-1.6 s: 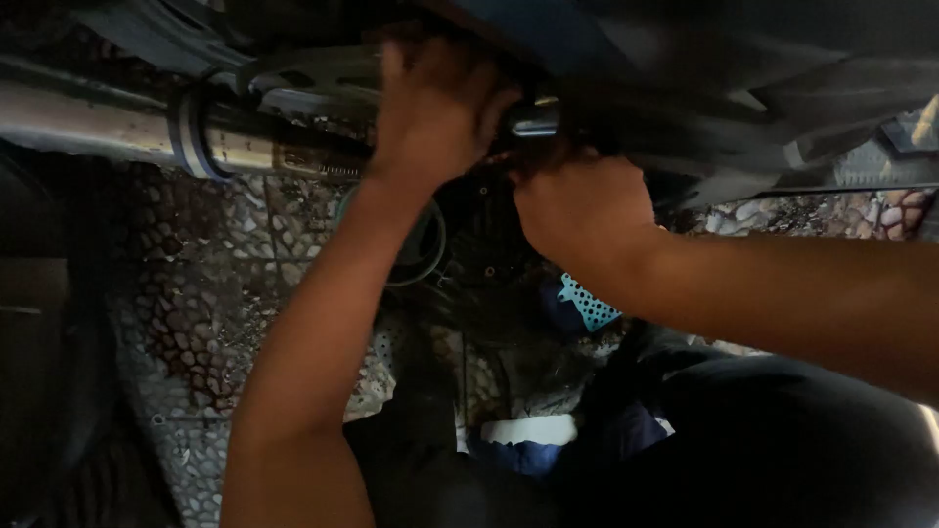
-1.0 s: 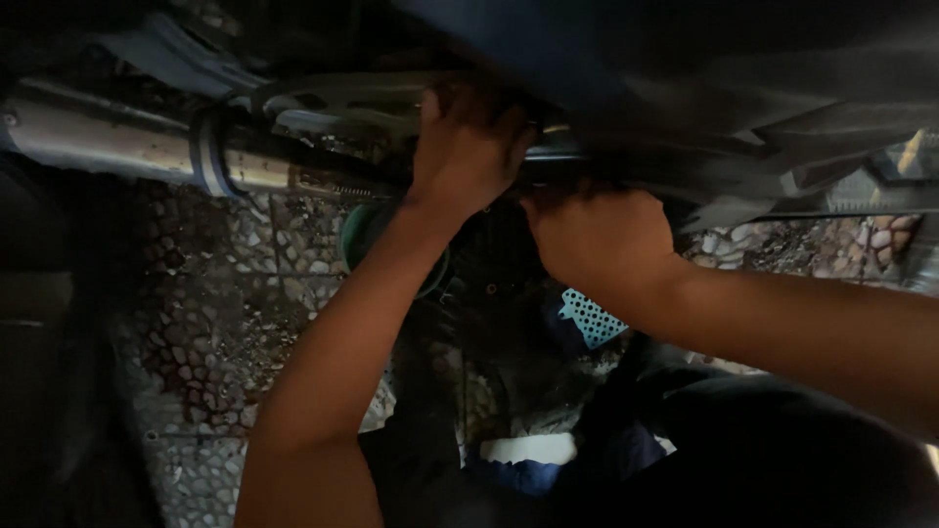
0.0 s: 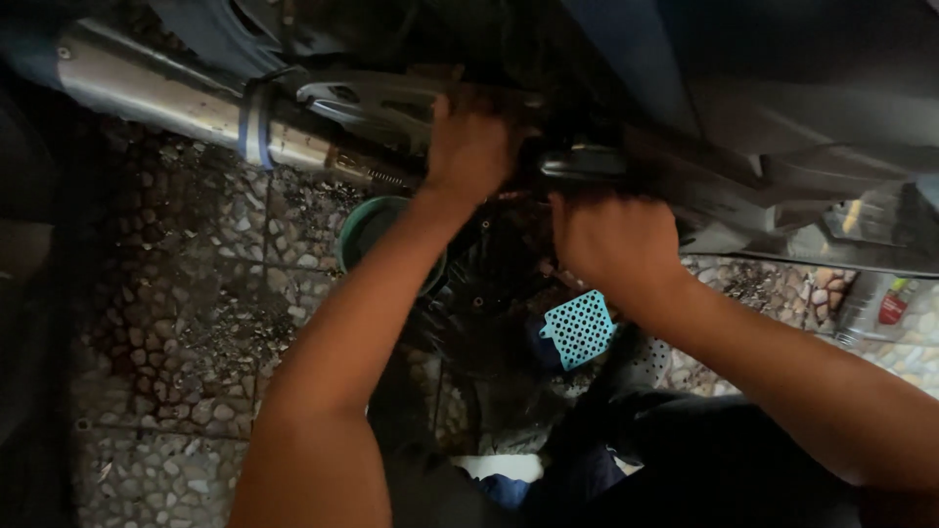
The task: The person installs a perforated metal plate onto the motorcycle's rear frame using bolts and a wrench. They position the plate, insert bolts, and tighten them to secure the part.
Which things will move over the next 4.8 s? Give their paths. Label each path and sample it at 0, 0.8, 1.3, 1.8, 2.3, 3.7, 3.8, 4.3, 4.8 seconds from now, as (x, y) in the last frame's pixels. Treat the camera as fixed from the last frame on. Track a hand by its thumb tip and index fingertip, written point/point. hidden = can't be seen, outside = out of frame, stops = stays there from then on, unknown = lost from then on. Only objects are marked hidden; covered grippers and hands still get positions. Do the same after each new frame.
small silver wrench: hidden (538, 285) (455, 269) (404, 210) (343, 230) (497, 93) (507, 81) (488, 74) (459, 68)
left hand: (519, 159)/(519, 121) (506, 258)/(504, 239) (446, 259)/(436, 243) (401, 230)/(390, 207) (354, 256)/(332, 228) (463, 108)/(466, 87) (463, 102)/(482, 79) (486, 109)/(491, 81) (466, 96)/(485, 53)
right hand: (554, 201)/(579, 224) (581, 235)/(589, 193) (621, 237)/(620, 206) (599, 264)/(611, 235) (750, 461)/(881, 463) (617, 147)/(700, 77) (620, 138)/(684, 59) (562, 127)/(561, 60) (544, 122)/(565, 57)

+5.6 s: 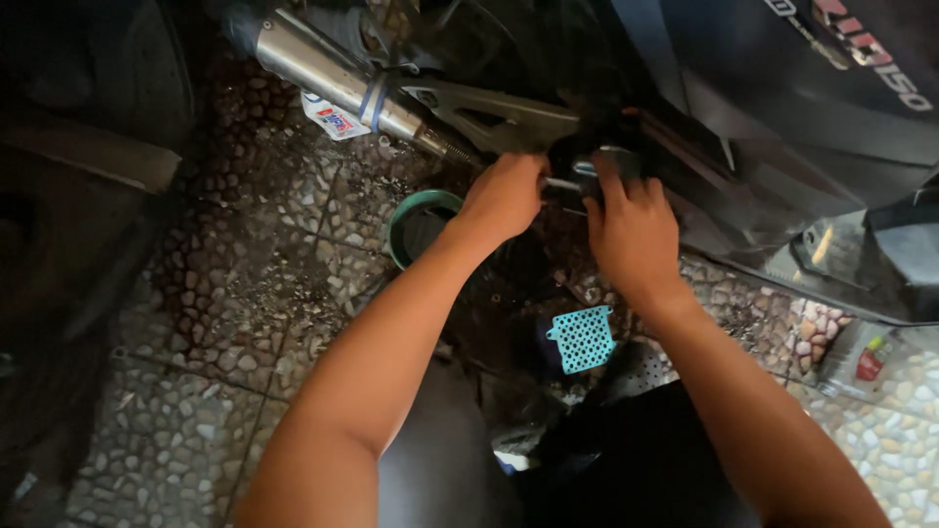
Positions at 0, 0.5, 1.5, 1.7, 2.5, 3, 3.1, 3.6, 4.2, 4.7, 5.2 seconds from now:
small silver wrench: (560, 185) (551, 226) (541, 282) (533, 272) (533, 272) (533, 272) (533, 272) (533, 272) (533, 272) (533, 272) hidden
small metal bolt: hidden hidden hidden hidden hidden hidden hidden (602, 242) (611, 212) (649, 210) (628, 217)
left hand: (540, 187)/(543, 179) (546, 197)/(550, 179) (488, 152)/(486, 141) (488, 154)/(487, 142) (504, 145)/(504, 137) (514, 159)/(513, 151) (516, 160)/(515, 151) (559, 219)/(559, 204) (612, 226)/(608, 205) (611, 208)/(624, 192) (619, 215)/(628, 196)
right hand: (588, 203)/(597, 155) (572, 227)/(570, 215) (550, 307)/(556, 307) (551, 306)/(561, 307) (531, 301)/(533, 302) (535, 289)/(543, 289) (537, 277)/(544, 268) (615, 238)/(619, 221) (603, 226)/(600, 213) (639, 224)/(629, 208) (631, 224)/(635, 206)

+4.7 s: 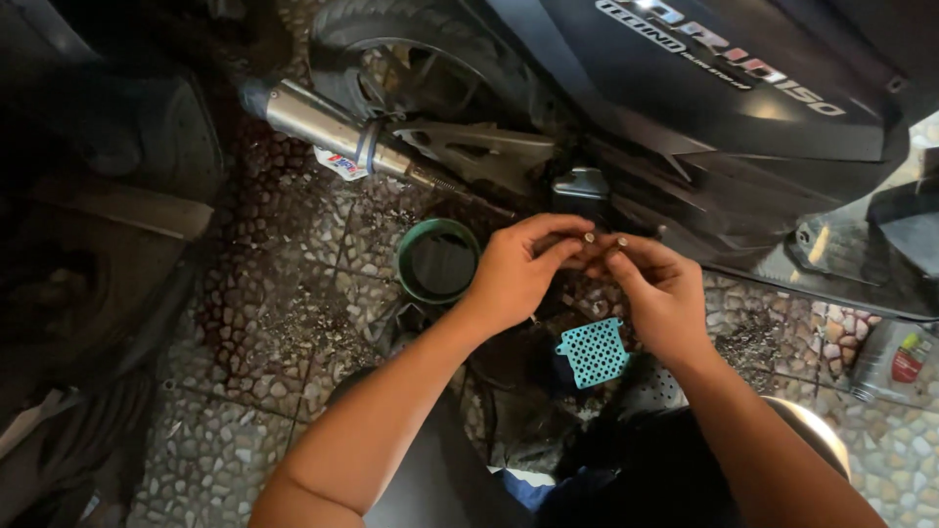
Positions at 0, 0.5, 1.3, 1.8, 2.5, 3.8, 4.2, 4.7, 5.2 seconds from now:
small metal bolt: (588, 238) (589, 243) (591, 247) (590, 243) (596, 245) (604, 263) (605, 255) (619, 306) hidden
small metal bolt: (622, 242) (599, 251) (609, 248) (609, 249) (620, 252) (619, 266) (619, 259) (625, 291) hidden
left hand: (577, 244)/(589, 228) (584, 251)/(591, 231) (590, 257)/(586, 239) (590, 253)/(587, 233) (582, 247)/(586, 230) (597, 265)/(595, 246) (599, 265)/(600, 242) (611, 311)/(618, 295) (613, 384)/(622, 367)
right hand: (613, 257)/(603, 241) (603, 257)/(604, 239) (618, 258)/(627, 245) (628, 248)/(623, 237) (637, 247)/(635, 233) (629, 263)/(627, 237) (631, 259)/(630, 237) (635, 295)/(641, 286) (628, 369)/(616, 344)

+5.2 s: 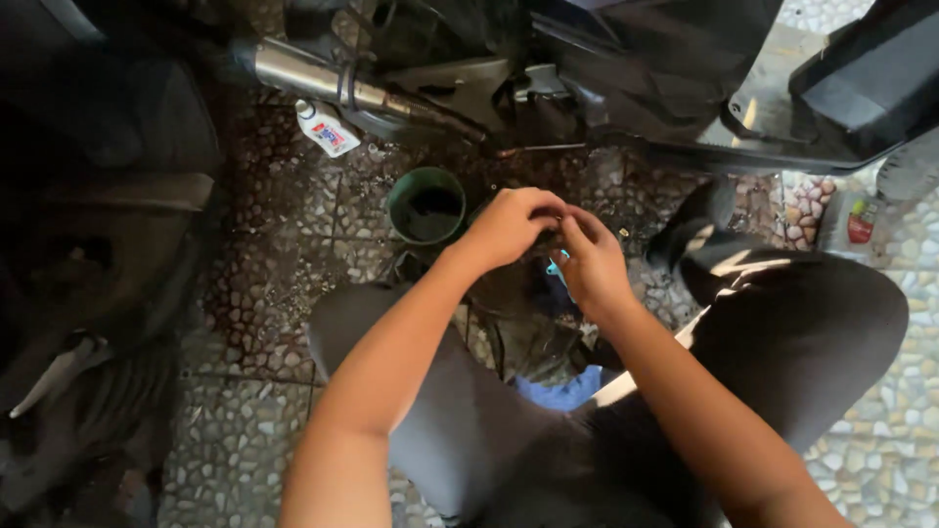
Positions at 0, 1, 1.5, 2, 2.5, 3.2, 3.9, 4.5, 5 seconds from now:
small silver wrench: hidden (486, 253) (486, 253) (486, 253) (486, 253) (486, 253) (486, 253) (490, 254) (506, 286)
small metal bolt: hidden hidden hidden hidden (497, 274) (482, 284) (463, 295) (478, 256) hidden
left hand: (556, 222)/(562, 209) (512, 314)/(516, 302) (498, 294)/(499, 283) (492, 287)/(493, 277) (496, 276)/(496, 270) (484, 282)/(482, 277) (466, 292)/(465, 288) (483, 255)/(479, 252) (492, 203)/(485, 204)
right hand: (573, 221)/(564, 210) (513, 308)/(510, 298) (501, 292)/(502, 282) (500, 291)/(502, 280) (504, 277)/(510, 261) (506, 269)/(509, 270) (516, 221)/(528, 221) (497, 273)/(501, 259) (518, 304)/(521, 294)

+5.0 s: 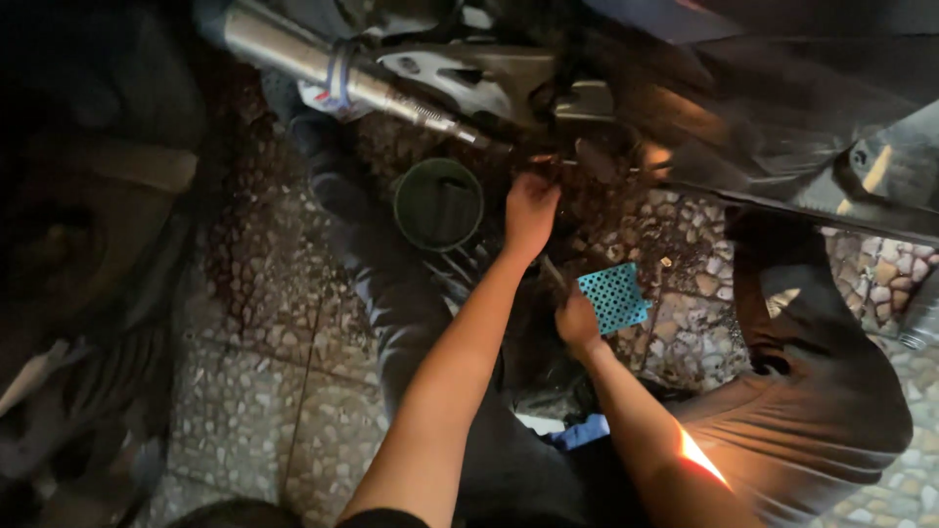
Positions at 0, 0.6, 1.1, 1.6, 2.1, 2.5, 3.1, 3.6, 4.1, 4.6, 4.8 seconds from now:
turquoise perforated metal plate: (612, 298) (612, 298) (612, 298) (612, 298) (612, 298) (612, 298) (598, 270) (589, 290) (567, 255) (554, 258) (553, 265)
small silver wrench: (555, 276) (569, 271) (578, 269) (576, 281) (579, 295) (556, 278) (522, 259) stops
left hand: (556, 188)/(547, 188) (545, 196)/(541, 186) (544, 227)/(541, 221) (534, 230)/(530, 216) (523, 273)/(518, 267) (525, 279)/(525, 271) (554, 272)/(552, 273) (563, 285)/(556, 281) (528, 249)/(514, 236) (500, 242)/(495, 228) (505, 247)/(495, 232)
right hand: (565, 296)/(569, 284) (577, 288)/(582, 283) (583, 294)/(588, 286) (583, 302)/(586, 296) (583, 303)/(588, 302) (565, 292)/(569, 283) (601, 265)/(619, 256) (615, 281)/(632, 286) (596, 258)/(600, 251) (598, 274)/(599, 261) (595, 281)/(597, 261)

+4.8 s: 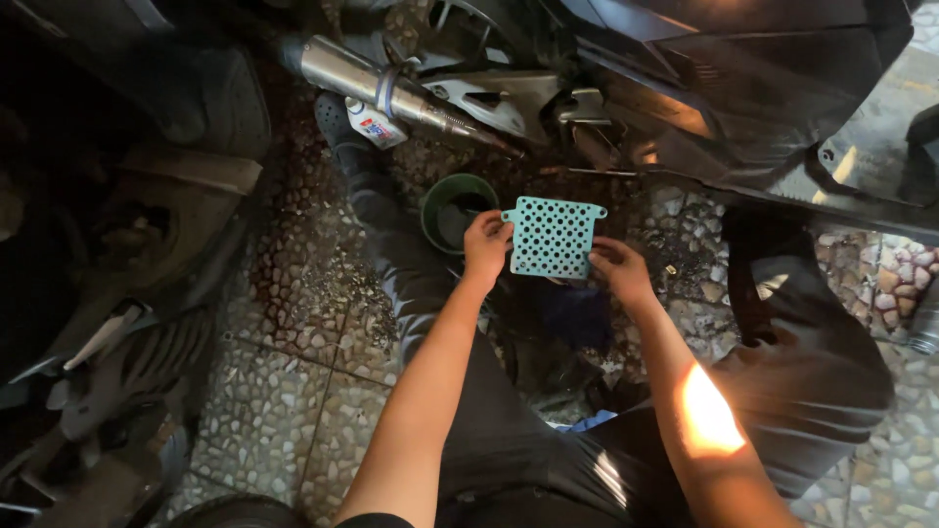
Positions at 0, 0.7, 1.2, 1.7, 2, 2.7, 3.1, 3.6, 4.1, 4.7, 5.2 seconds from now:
turquoise perforated metal plate: (553, 238) (556, 235) (579, 273) (567, 276) (550, 239) (553, 232) (553, 231) (551, 230) (557, 227) (549, 240) (547, 243)
left hand: (511, 226)/(503, 214) (503, 241)/(497, 228) (526, 273)/(518, 252) (532, 273)/(529, 270) (542, 285)/(550, 274) (489, 259)/(492, 258) (492, 249)/(495, 246) (490, 237)/(493, 241) (504, 234)/(503, 225) (509, 232)/(511, 230) (505, 233)/(511, 230)
right hand: (591, 254)/(593, 240) (598, 249)/(602, 225) (592, 253)/(597, 246) (589, 245)/(599, 232) (570, 249)/(570, 244) (580, 248)/(578, 236) (581, 248)/(578, 235) (579, 252)/(577, 242) stops

